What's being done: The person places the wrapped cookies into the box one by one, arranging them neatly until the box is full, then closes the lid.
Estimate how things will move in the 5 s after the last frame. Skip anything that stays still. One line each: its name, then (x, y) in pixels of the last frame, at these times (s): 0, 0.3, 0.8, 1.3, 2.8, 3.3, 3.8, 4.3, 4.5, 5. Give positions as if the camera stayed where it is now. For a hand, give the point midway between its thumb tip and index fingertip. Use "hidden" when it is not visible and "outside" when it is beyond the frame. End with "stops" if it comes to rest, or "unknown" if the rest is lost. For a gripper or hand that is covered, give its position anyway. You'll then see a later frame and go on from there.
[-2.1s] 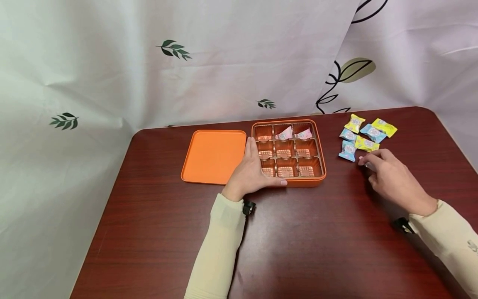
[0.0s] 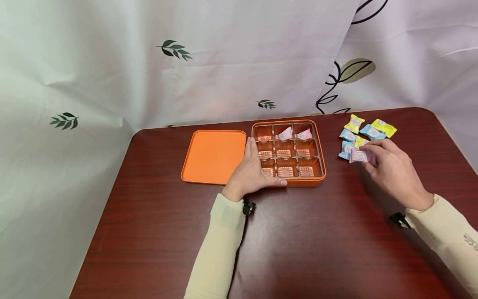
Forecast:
pink wrapped cookie: (360, 155) (359, 154) (357, 150) (346, 147) (330, 141) (324, 139) (322, 139) (315, 135) (313, 134) (307, 131)
right hand: (365, 157) (364, 154) (359, 151) (351, 148) (331, 142) (325, 140) (322, 139) (315, 136) (314, 135) (309, 130)

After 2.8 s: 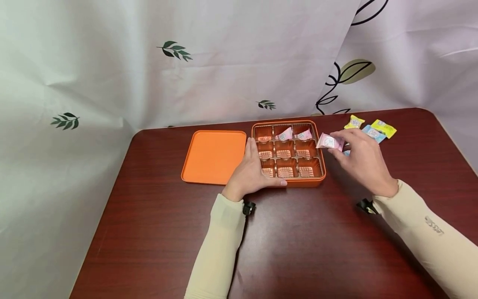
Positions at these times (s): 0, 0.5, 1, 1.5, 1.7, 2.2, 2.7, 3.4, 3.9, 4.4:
pink wrapped cookie: (329, 142) (324, 140) (321, 139) (315, 136) (313, 135) (307, 131) (301, 127) (291, 123) (285, 121) (277, 124)
right hand: (331, 143) (325, 141) (322, 140) (315, 136) (314, 136) (309, 131) (301, 127) (290, 121) (283, 119) (273, 123)

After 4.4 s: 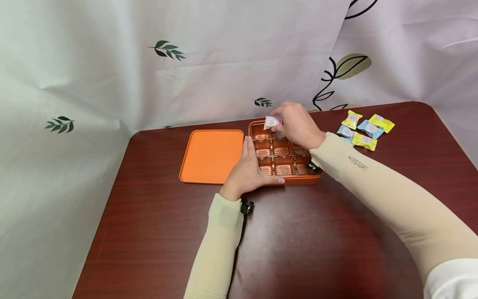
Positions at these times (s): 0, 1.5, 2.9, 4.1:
pink wrapped cookie: (273, 122) (261, 133) stops
right hand: (269, 121) (255, 130) (259, 129) (272, 126)

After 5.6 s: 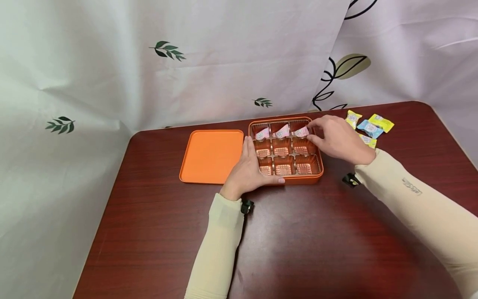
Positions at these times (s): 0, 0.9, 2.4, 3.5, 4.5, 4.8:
right hand: (307, 132) (332, 140) (364, 144) (366, 142) stops

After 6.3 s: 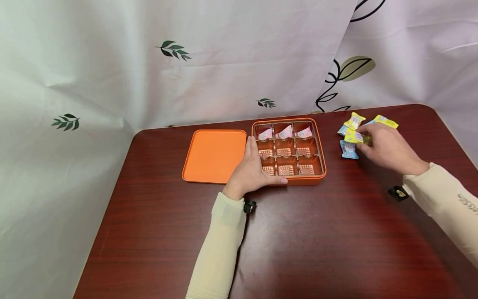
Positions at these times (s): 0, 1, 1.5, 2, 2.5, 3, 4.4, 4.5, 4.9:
yellow wrapped cookie: (356, 137) (344, 137) (338, 137) (332, 139) (326, 138) (321, 141) (309, 145) stops
right hand: (359, 138) (346, 138) (339, 139) (333, 141) (327, 140) (321, 142) (310, 146) stops

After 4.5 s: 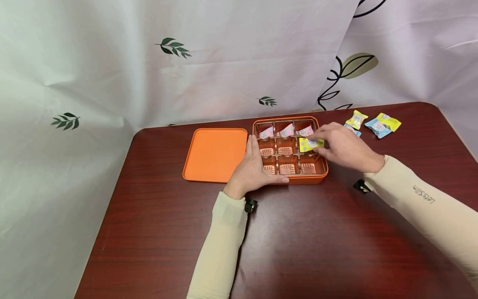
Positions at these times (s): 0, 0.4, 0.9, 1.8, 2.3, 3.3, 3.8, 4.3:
right hand: (312, 144) (311, 145) (310, 146) (306, 149) (304, 150) (307, 144) (314, 139) (325, 136)

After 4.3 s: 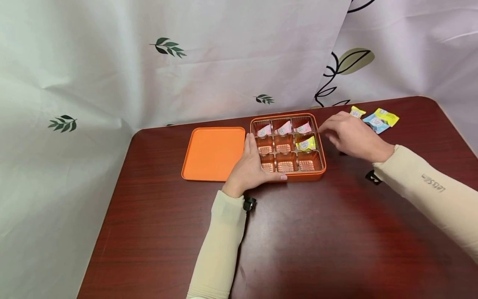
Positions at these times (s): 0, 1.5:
right hand: (323, 133) (350, 116)

